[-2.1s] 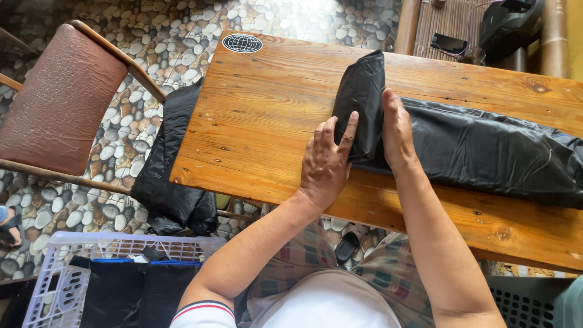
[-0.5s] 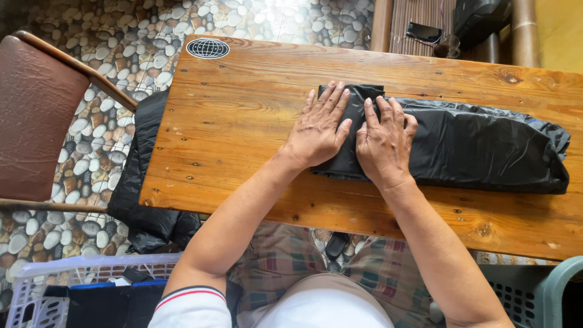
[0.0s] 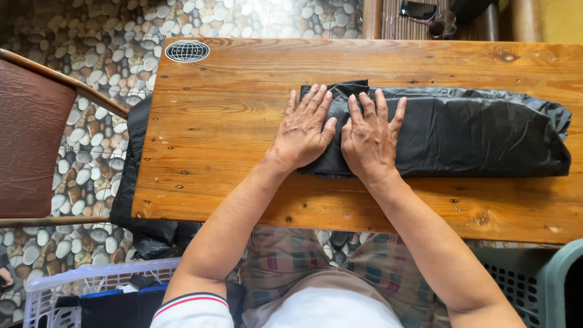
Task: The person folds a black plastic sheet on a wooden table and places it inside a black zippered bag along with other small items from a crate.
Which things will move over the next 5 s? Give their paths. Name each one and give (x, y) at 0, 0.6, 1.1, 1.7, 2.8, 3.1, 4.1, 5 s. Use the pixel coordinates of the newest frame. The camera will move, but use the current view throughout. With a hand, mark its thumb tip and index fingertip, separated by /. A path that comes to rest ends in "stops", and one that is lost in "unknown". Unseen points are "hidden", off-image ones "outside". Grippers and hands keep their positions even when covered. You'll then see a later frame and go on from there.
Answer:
black plastic sheet: (433, 132) (433, 131) (431, 132) (428, 134) (435, 134) (418, 135) (416, 136) (421, 136)
left hand: (337, 127)/(331, 100) (337, 128)/(331, 98) (410, 311)/(416, 314) (387, 294)/(382, 315) (367, 137)/(372, 112) (379, 131)/(370, 112) (389, 146)/(393, 120) (391, 144)/(395, 117)
right hand: (349, 125)/(352, 103) (350, 127)/(351, 100) (350, 128)/(352, 99) (351, 128)/(352, 99) (389, 103)/(388, 85) (426, 122)/(435, 100) (562, 118)/(519, 103) outside

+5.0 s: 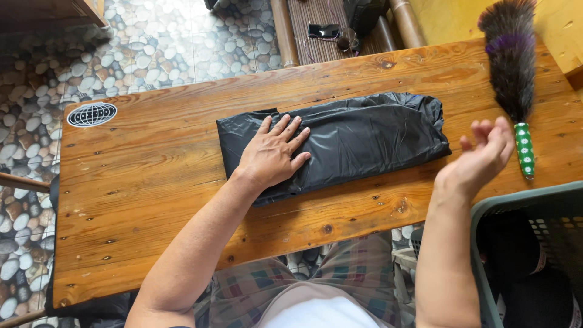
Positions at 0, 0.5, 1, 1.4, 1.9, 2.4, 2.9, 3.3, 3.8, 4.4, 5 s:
black plastic sheet: (335, 146) (334, 146) (338, 144) (339, 143) (306, 145) (299, 143) (293, 145) stops
left hand: (311, 159)/(311, 133) (310, 161)/(311, 136) (312, 160)/(311, 135) (312, 160)/(311, 135) (312, 161)/(307, 142) (294, 154)/(294, 112) (302, 168)/(280, 146) (301, 205)/(304, 161) (301, 203)/(301, 158) (304, 200)/(293, 153) (303, 202)/(294, 158)
right hand: (499, 137)/(501, 125) (420, 173)/(412, 172) (398, 155)/(407, 163) (375, 148)/(391, 143) (356, 176)/(340, 142) (350, 176)/(321, 149) (353, 180)/(320, 151) (354, 180)/(318, 152) (303, 161)/(291, 139) (296, 168)/(286, 144) (309, 151)/(305, 123)

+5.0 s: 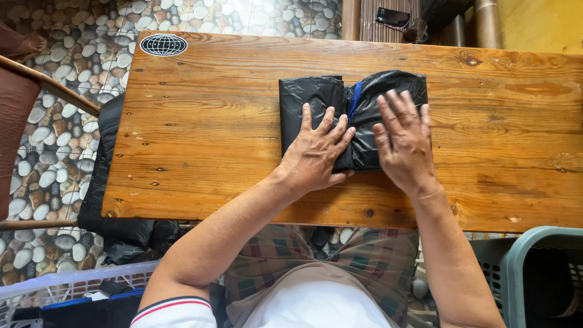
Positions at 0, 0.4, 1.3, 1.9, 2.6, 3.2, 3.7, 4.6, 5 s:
black plastic sheet: (355, 120) (355, 120) (355, 121) (356, 116) (326, 113) (317, 116) (339, 117) (349, 143) (339, 160)
left hand: (352, 181)/(353, 136) (351, 181)/(352, 135) (349, 183)/(354, 138) (349, 182)/(354, 136) (323, 111)/(311, 88) (302, 119)/(278, 99) (308, 118)/(306, 123) (341, 136)/(322, 128) (344, 133)/(331, 115)
right hand: (375, 131)/(378, 101) (355, 120)/(367, 90) (403, 141)/(439, 127) (353, 148)/(379, 138) (330, 172)/(344, 124) (343, 169)/(351, 120) (368, 128)/(371, 116) (372, 150)/(389, 97) (347, 123)/(357, 130)

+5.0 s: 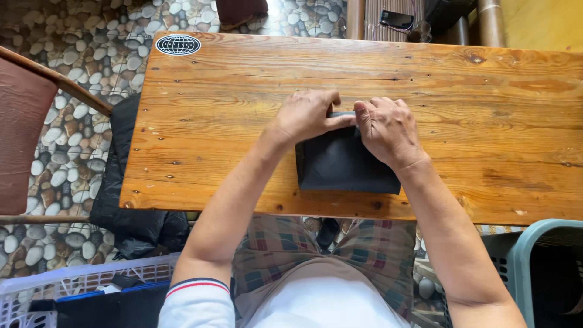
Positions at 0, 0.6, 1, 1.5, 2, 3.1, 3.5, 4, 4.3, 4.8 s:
black plastic sheet: (348, 153) (351, 154) (350, 154) (356, 130) (355, 133) (357, 136) (351, 137) (351, 138) (352, 138) (358, 124)
left hand: (353, 126)/(340, 110) (354, 130)/(337, 107) (353, 128)/(334, 100) (335, 101)/(327, 109) (335, 115)/(326, 111) (324, 132)/(339, 112) (321, 122)/(333, 109) (323, 116)/(331, 106) (322, 117)/(312, 81) (334, 87)/(321, 98)
right hand: (356, 116)/(366, 125) (350, 111)/(359, 123) (352, 111)/(362, 124) (376, 98)/(383, 103) (350, 138)/(357, 98) (359, 145)/(377, 112) (354, 144)/(373, 110) (366, 112)/(357, 102) (357, 113)/(365, 111) (355, 86)/(367, 93)

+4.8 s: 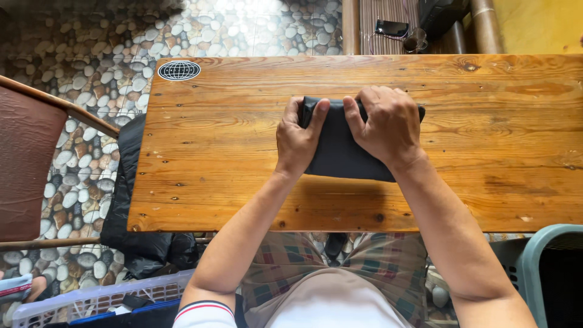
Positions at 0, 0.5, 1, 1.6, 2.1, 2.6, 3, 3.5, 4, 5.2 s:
black plastic sheet: (353, 141) (358, 143) (354, 143) (354, 127) (351, 113) (347, 111) (351, 114) (353, 117) (353, 124) (361, 143)
left hand: (327, 108)/(315, 117) (363, 112)/(338, 91) (353, 112)/(334, 99) (343, 107)/(327, 106) (335, 104)/(319, 90) (332, 102)/(313, 89) (337, 105)/(319, 94) (337, 107)/(320, 96) (336, 104)/(323, 103) (364, 128)/(335, 93)
right hand: (347, 105)/(361, 110) (342, 100)/(356, 107) (346, 107)/(359, 111) (387, 77)/(380, 78) (407, 71)/(387, 75) (360, 102)/(373, 81) (374, 96)/(385, 98) (403, 83)/(390, 90) (368, 88)/(370, 52) (334, 102)/(348, 108)

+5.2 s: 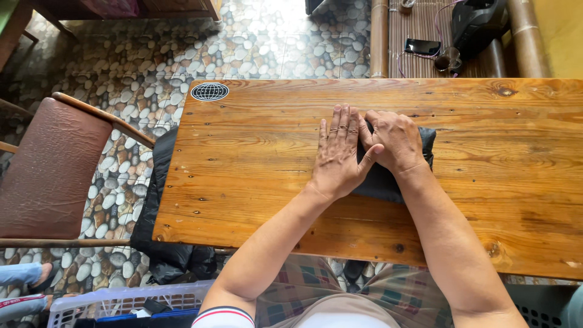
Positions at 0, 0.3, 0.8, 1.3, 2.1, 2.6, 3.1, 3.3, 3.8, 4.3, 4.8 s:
black plastic sheet: (383, 169) (379, 169) (396, 138) (393, 136) (387, 141) (386, 145) (383, 149) (385, 148) (384, 149) (379, 153) (370, 161)
left hand: (385, 154)/(356, 118) (382, 156)/(350, 120) (376, 151)/(372, 134) (378, 158)/(358, 127) (377, 156)/(363, 116) (369, 150)/(367, 126) (364, 145)/(363, 136) (357, 137)/(362, 127) (357, 139)/(360, 130) (347, 138)/(334, 102) (358, 136)/(342, 129)
right hand: (356, 126)/(371, 131) (353, 125)/(369, 132) (432, 94)/(421, 116) (438, 94)/(422, 120) (424, 105)/(411, 123) (419, 105)/(408, 120) (399, 116)/(398, 120) (401, 115)/(401, 120) (399, 115)/(399, 120) (388, 121)/(391, 125) (366, 132)/(375, 132)

